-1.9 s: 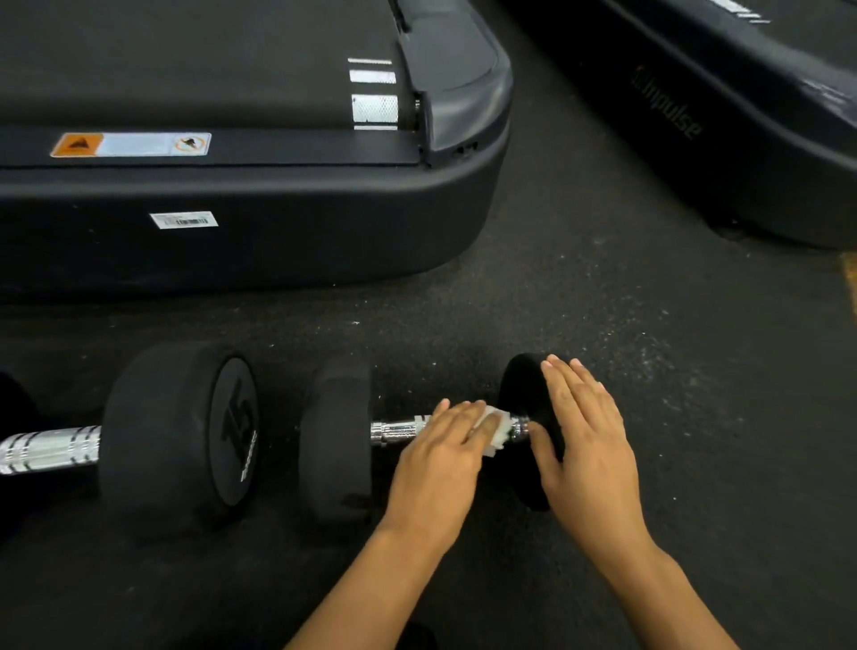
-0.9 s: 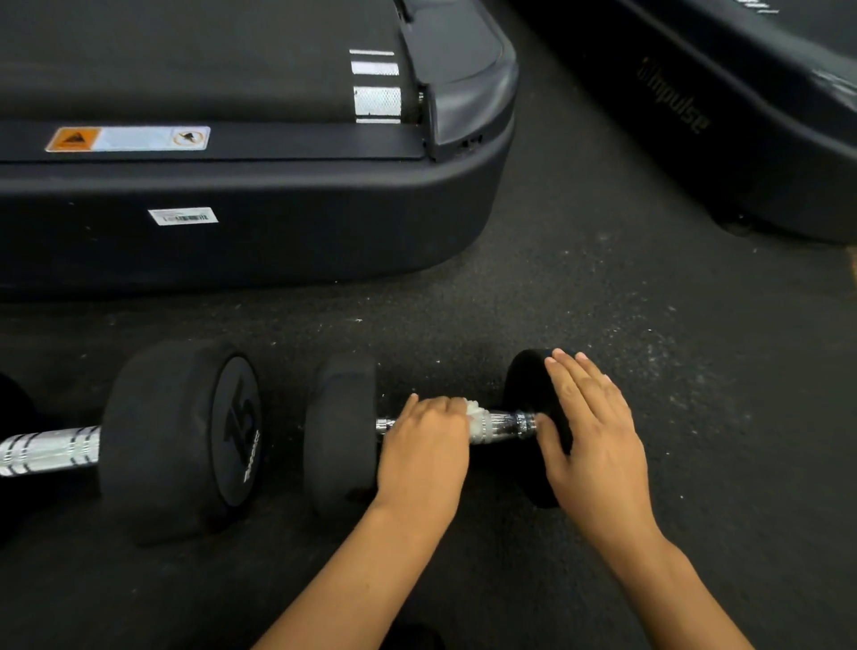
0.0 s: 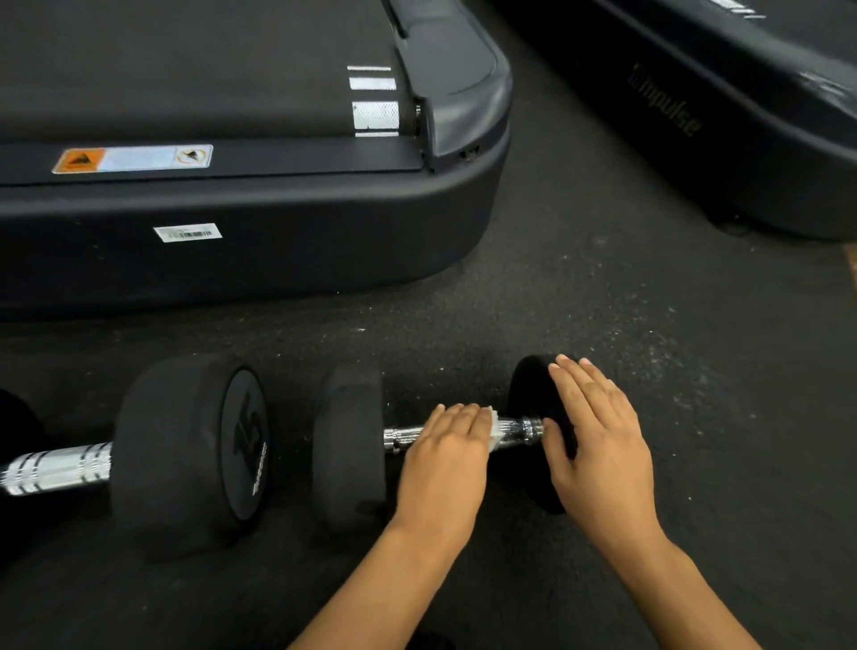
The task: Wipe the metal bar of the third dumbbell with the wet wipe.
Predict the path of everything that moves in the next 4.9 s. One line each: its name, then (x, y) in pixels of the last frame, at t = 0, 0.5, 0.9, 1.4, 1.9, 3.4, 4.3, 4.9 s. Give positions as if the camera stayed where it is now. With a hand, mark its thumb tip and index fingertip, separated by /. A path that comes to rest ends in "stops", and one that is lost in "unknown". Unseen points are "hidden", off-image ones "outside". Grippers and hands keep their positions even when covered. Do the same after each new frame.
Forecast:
white wet wipe: (491, 428) (473, 427) (475, 426) (502, 418) (528, 411) (530, 421) (532, 423) (512, 419)
left hand: (474, 445)/(487, 428) (451, 472)/(456, 421) (454, 463)/(461, 422) (493, 402)/(483, 412) (516, 398)/(514, 408) (524, 410)/(517, 412) (520, 437)/(528, 418) (512, 407)/(502, 415)

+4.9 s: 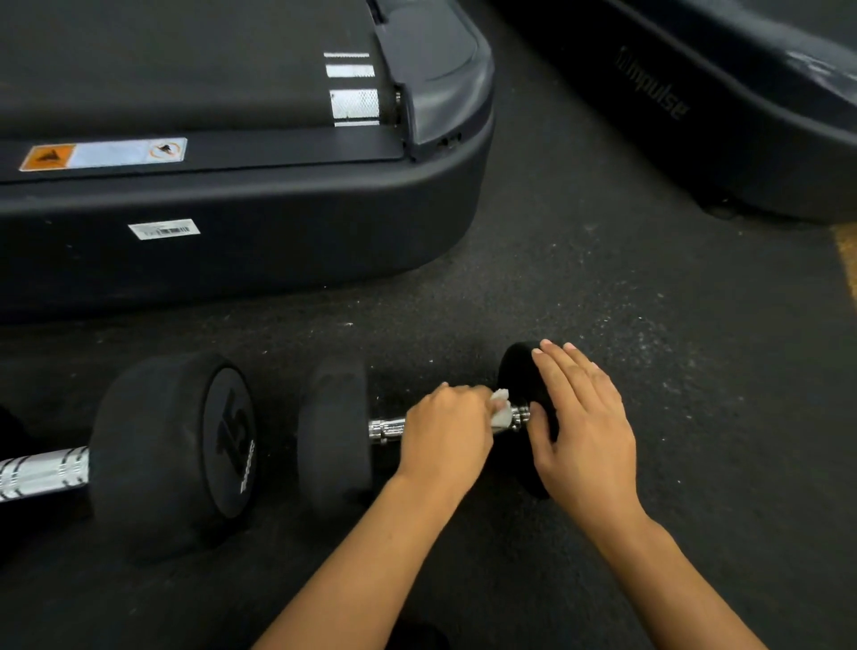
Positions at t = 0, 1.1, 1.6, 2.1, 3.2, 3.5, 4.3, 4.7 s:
white wet wipe: (501, 409) (491, 423) (504, 416) (457, 417) (386, 437) stops
left hand: (500, 396)/(491, 405) (475, 438)/(488, 406) (495, 443)/(503, 389) (404, 496)/(381, 381) (395, 505)/(378, 377) stops
right hand: (537, 402)/(539, 349) (539, 401)/(539, 350) (517, 414)/(514, 367) (473, 434)/(459, 408) (404, 446)/(384, 415) (405, 452)/(386, 418) (409, 455)/(391, 412) (398, 448)/(381, 408)

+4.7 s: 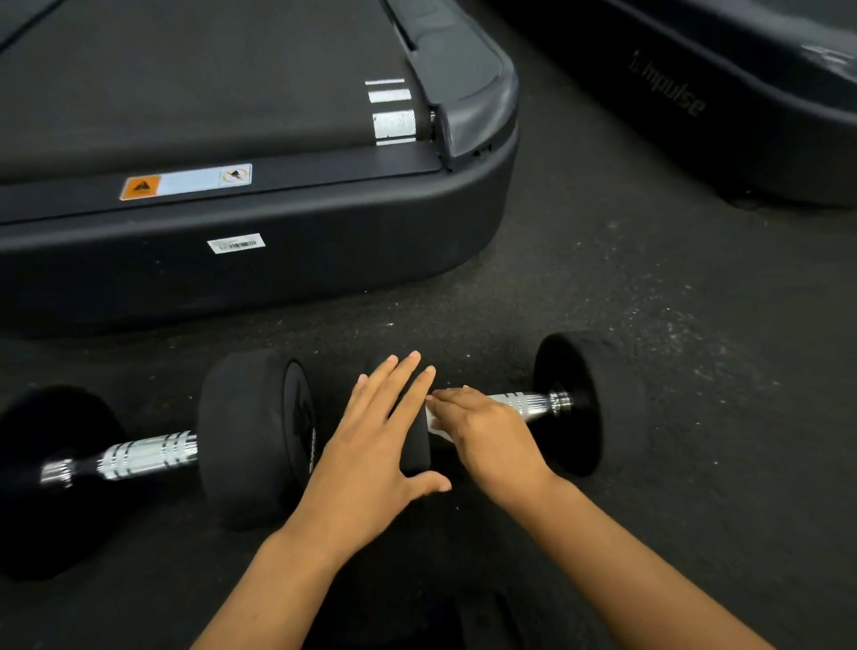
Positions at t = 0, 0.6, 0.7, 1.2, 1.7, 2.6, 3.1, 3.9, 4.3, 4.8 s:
white wet wipe: (437, 421) (444, 404) (443, 411) (441, 421) (434, 423) (448, 425) (510, 412) (535, 412) (552, 389) (556, 397)
left hand: (457, 478)/(436, 361) (458, 475)/(436, 358) (457, 474)/(435, 356) (458, 474)/(434, 356) (457, 474)/(435, 359) (457, 476)/(432, 355) (502, 430)/(502, 391) (518, 431)/(534, 402) (552, 376)/(547, 387) (553, 387)/(560, 380)
right hand: (446, 434)/(429, 397) (441, 394)/(439, 406) (437, 397)/(434, 406) (438, 417)/(427, 413) (451, 437)/(434, 405) (468, 432)/(436, 405) (519, 415)/(517, 390) (574, 392)/(591, 342) (575, 386)/(590, 339) (575, 386)/(591, 333)

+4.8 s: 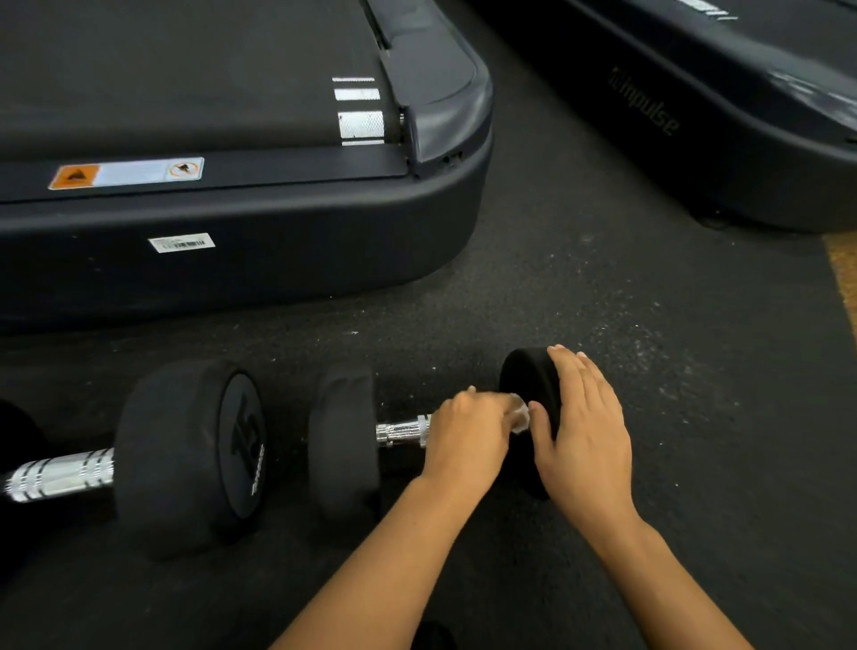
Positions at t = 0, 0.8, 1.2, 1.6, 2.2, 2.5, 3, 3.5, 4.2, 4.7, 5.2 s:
white wet wipe: (517, 415) (519, 413) (519, 409) (517, 411) (512, 404) (519, 408) (507, 416) (480, 423) (390, 433) (398, 438) (404, 442)
left hand: (514, 405)/(522, 397) (508, 405)/(511, 402) (516, 394)/(512, 399) (507, 435)/(519, 415) (507, 389)/(505, 393) (517, 419)/(520, 413) (505, 431)/(506, 413) (488, 452)/(483, 377) (403, 486)/(385, 381) stops
right hand: (536, 405)/(554, 351) (538, 399)/(555, 355) (539, 402)/(555, 356) (538, 401)/(553, 357) (538, 399)/(553, 355) (539, 396)/(552, 356) (531, 396)/(540, 350) (493, 430)/(489, 423) (410, 450)/(393, 416) (413, 451)/(397, 418) (417, 447)/(399, 418)

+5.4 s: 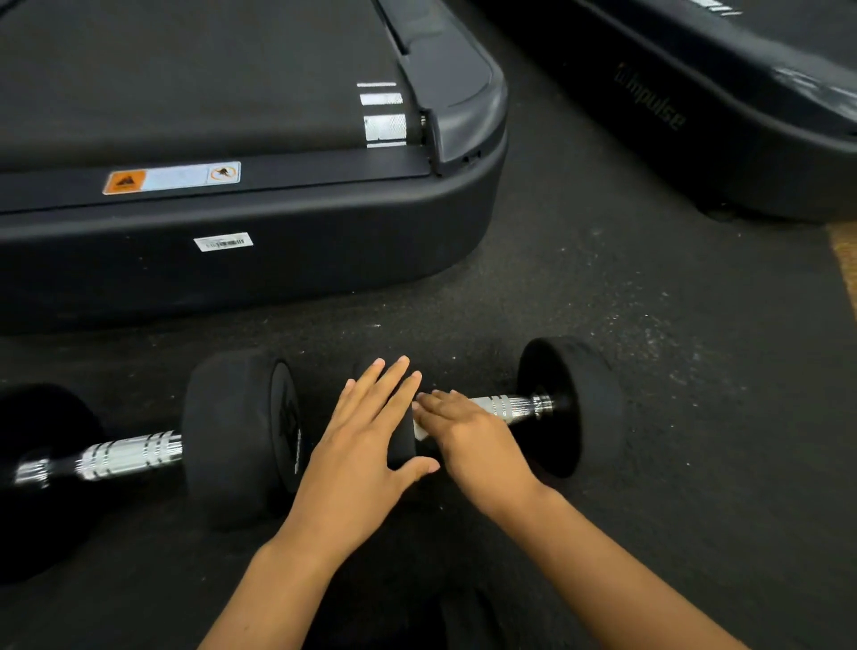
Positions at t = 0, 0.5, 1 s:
white wet wipe: (422, 428) (441, 437) outside
left hand: (439, 460)/(423, 364) (441, 445)/(421, 361) outside/(372, 603)
right hand: (433, 444)/(412, 405) (457, 458)/(429, 427) outside/(437, 616)

